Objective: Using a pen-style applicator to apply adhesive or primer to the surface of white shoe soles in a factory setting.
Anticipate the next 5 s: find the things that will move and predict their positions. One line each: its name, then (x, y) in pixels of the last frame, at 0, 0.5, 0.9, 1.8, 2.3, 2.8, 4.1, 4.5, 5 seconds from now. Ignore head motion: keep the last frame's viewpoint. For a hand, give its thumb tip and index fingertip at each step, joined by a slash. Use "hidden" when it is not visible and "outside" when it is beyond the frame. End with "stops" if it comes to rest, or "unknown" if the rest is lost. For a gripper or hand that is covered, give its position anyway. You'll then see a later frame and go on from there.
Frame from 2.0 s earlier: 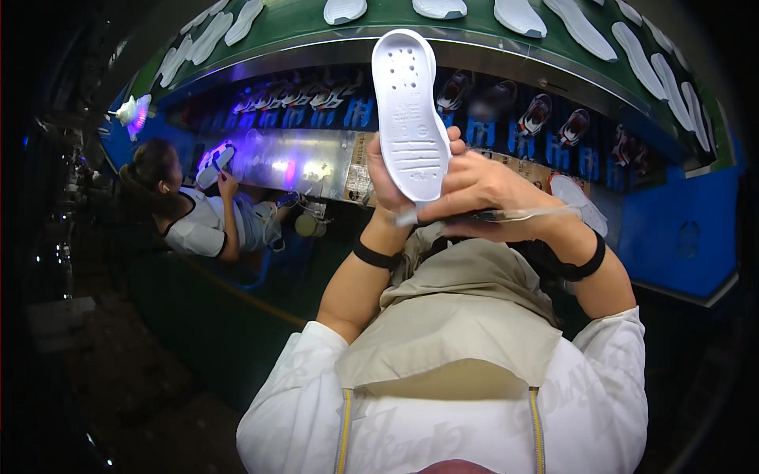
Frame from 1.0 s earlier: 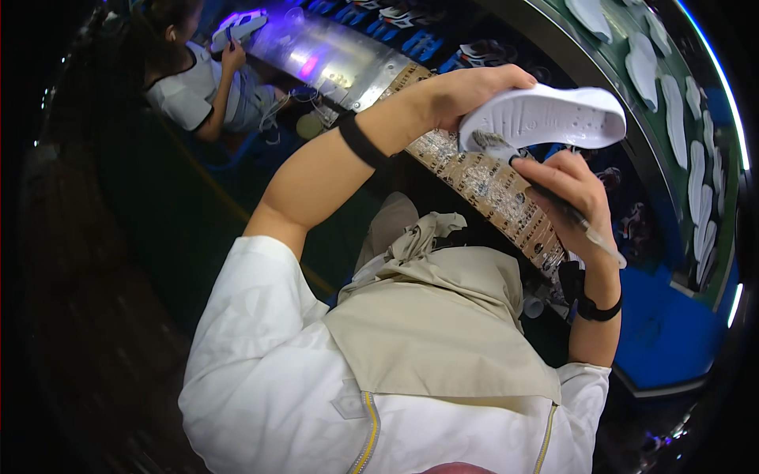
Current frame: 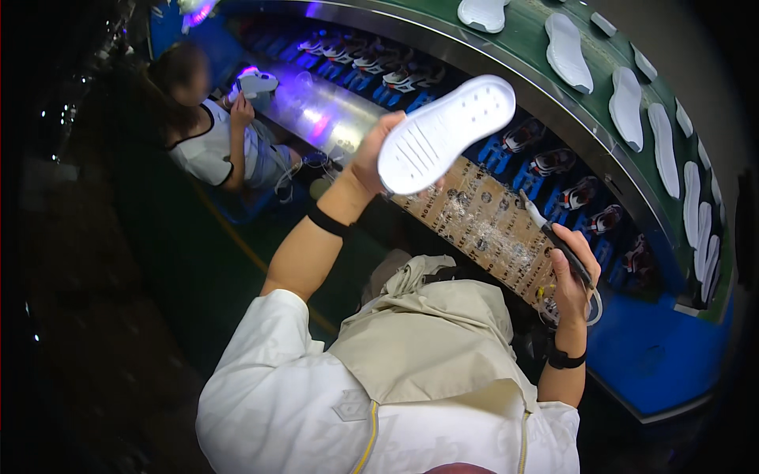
black pen-style brush applicator: (560, 243) (537, 261) (471, 224) (511, 274) (565, 238) (546, 204) (527, 252) (535, 221) (526, 224)
white shoe sole: (446, 133) outside stops
white shoe sole: hidden outside outside (358, 28) (505, 193) (498, 200) (523, 115) (544, 142) (505, 162)
left hand: (400, 107)/(453, 118) outside/(407, 1) outside (363, 17)/(371, 20) (459, 136)/(519, 160) (466, 143)/(523, 171) (469, 34)/(551, 104) (548, 71)/(560, 113) (542, 116)/(517, 142)
right hand: (545, 250)/(551, 227) (526, 262)/(537, 246) (460, 222)/(471, 200) (505, 266)/(520, 252) (558, 234)/(556, 217) (528, 200)/(528, 178) (512, 250)/(500, 229) (508, 232)/(498, 205) (506, 231)/(493, 207)

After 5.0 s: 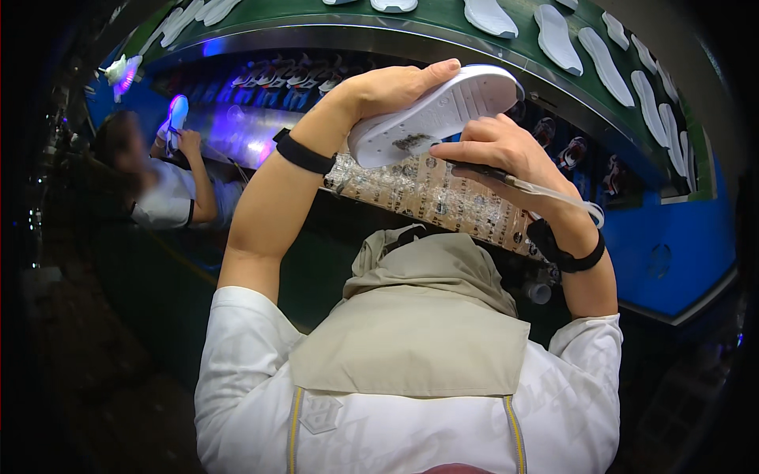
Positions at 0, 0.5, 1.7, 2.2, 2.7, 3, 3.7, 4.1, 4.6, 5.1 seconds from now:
black pen-style brush applicator: (477, 167) (455, 167) (426, 177) (405, 181) (428, 184) (423, 199) (429, 197) (436, 194) (456, 176) (456, 172)
white shoe sole: (434, 116) (371, 123) (394, 128) (393, 125) (381, 115) (366, 105) (383, 88) (417, 108) (394, 107) outside
left hand: (457, 64)/(447, 101) (346, 85)/(382, 98) (371, 143)/(402, 126) (370, 138)/(408, 119) (353, 126)/(397, 105) (338, 113)/(394, 99) (326, 77)/(406, 85) (367, 82)/(407, 101) (347, 89)/(395, 98) (269, 8)/outside
right hand: (460, 181)/(438, 162) (444, 184)/(430, 165) (409, 171)/(405, 160) (402, 181)/(386, 163) (404, 184)/(386, 164) (410, 206)/(386, 192) (425, 211)/(395, 186) (427, 208)/(399, 193) (433, 193)/(410, 176) (445, 184)/(434, 162)

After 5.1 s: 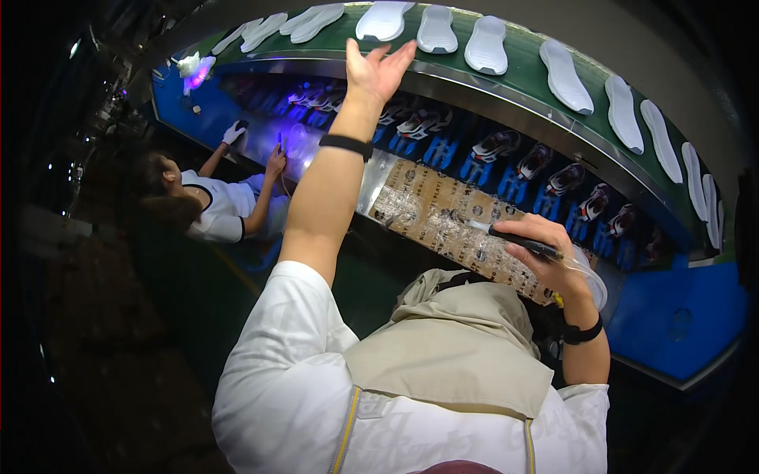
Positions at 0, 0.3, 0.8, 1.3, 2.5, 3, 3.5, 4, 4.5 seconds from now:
black pen-style brush applicator: (519, 241) (538, 242) (538, 202) (527, 173) (565, 233) (575, 255) (595, 274) (589, 248) (502, 158)
white shoe sole: (318, 21) (318, 21) (318, 51) (318, 72) (439, 157) (435, 152) (411, 151) (418, 195) (453, 169)
left hand: (353, 40)/(390, 37) (361, 71)/(365, 70) (318, 41)/(313, 33) (317, 52)/(304, 41) (426, 168)/(425, 137) (411, 161)/(412, 148) (372, 126)/(377, 125) (386, 181)/(447, 196) (415, 149)/(471, 156)
right hand: (507, 249)/(501, 228) (526, 250)/(521, 231) (530, 204)/(531, 193) (518, 171)/(518, 163) (571, 231)/(565, 223) (583, 255)/(578, 248) (601, 275)/(597, 269) (598, 251)/(593, 245) (503, 156)/(494, 150)

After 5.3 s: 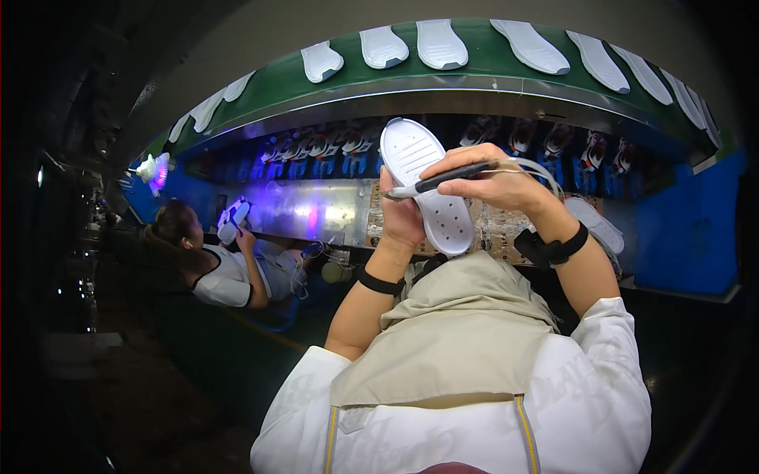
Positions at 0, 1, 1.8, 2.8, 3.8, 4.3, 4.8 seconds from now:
black pen-style brush applicator: (448, 178) (429, 209) (457, 189) (456, 182) (447, 161) (425, 155) (410, 217)
white shoe sole: (426, 186) (353, 165) (429, 125) (405, 174) (423, 186) (404, 169) (374, 157)
left hand: (379, 164)/(429, 147) (309, 153)/(366, 126) (392, 80)/(435, 94) (392, 132)/(417, 150) (403, 202)/(428, 187) (380, 181)/(411, 162) (356, 178)/(386, 152)
right hand: (444, 182)/(428, 167) (415, 226)/(395, 212) (443, 205)/(421, 190) (449, 200)/(427, 186) (434, 170)/(433, 168) (413, 170)/(407, 153) (410, 221)/(391, 211)

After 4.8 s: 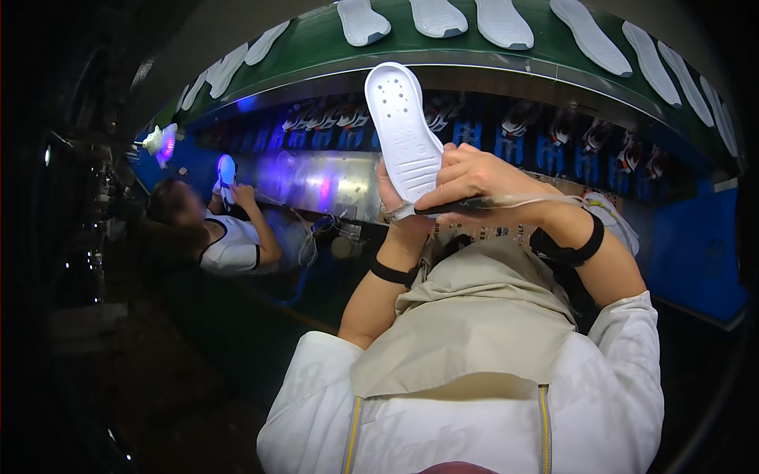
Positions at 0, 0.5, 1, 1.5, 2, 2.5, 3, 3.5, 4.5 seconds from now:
black pen-style brush applicator: (445, 207) (474, 210) (477, 196) (488, 186) (516, 163) (504, 147) (502, 143) (502, 157) (445, 116)
white shoe sole: (404, 133) (385, 120) (429, 114) (442, 127) (391, 132) (360, 95) (332, 64) (308, 40) (308, 40)
white shoe sole: (267, 41) (267, 41) (267, 41) (267, 41) (267, 41) (273, 55) (276, 63) (279, 69) (415, 174)
left hand: (383, 155)/(419, 128) (352, 138)/(411, 107) (372, 116)/(436, 109) (400, 109)/(437, 123) (350, 125)/(400, 115) (285, 61)/(297, 59) (275, 70)/(263, 67) (267, 58)/(257, 57) (365, 151)/(417, 128)
right hand: (444, 212)/(423, 199) (460, 228)/(436, 213) (468, 217)/(443, 201) (480, 204)/(452, 190) (502, 186)/(489, 161) (498, 157)/(490, 139) (492, 153)/(490, 137) (496, 167)/(493, 150) (430, 124)/(424, 118)

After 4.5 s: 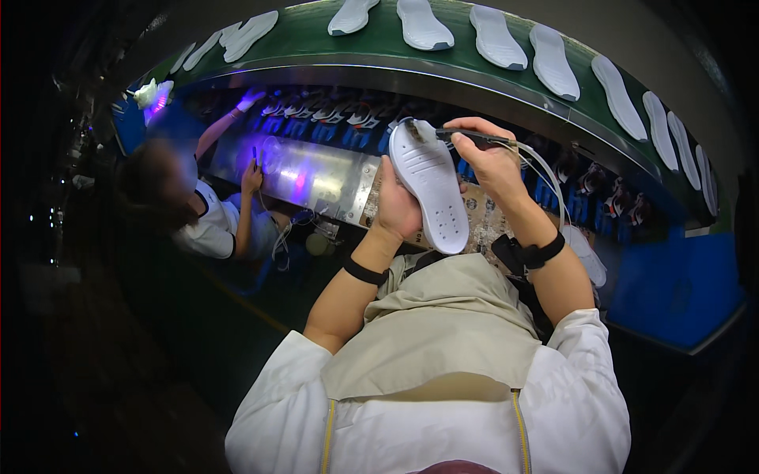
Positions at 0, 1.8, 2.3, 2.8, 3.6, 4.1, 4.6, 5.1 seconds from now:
black pen-style brush applicator: (468, 136) (470, 180) (480, 181) (471, 175) (479, 164) (456, 145) (448, 184) (431, 148)
white shoe sole: (428, 186) (402, 107) (452, 126) (420, 143) (375, 200) (410, 159) (400, 147) (403, 147)
left hand: (376, 153)/(432, 141) (329, 59)/(435, 70) (462, 57)/(476, 100) (438, 87)/(446, 122) (339, 198)/(380, 202) (395, 183)/(427, 169) (374, 163)/(417, 146) (370, 159)/(415, 140)
right hand: (453, 141)/(446, 133) (456, 200)/(436, 180) (468, 202)/(448, 185) (461, 201)/(441, 187) (470, 168)/(463, 162) (439, 149)/(438, 147) (433, 198)/(423, 184) (417, 159)/(406, 139)

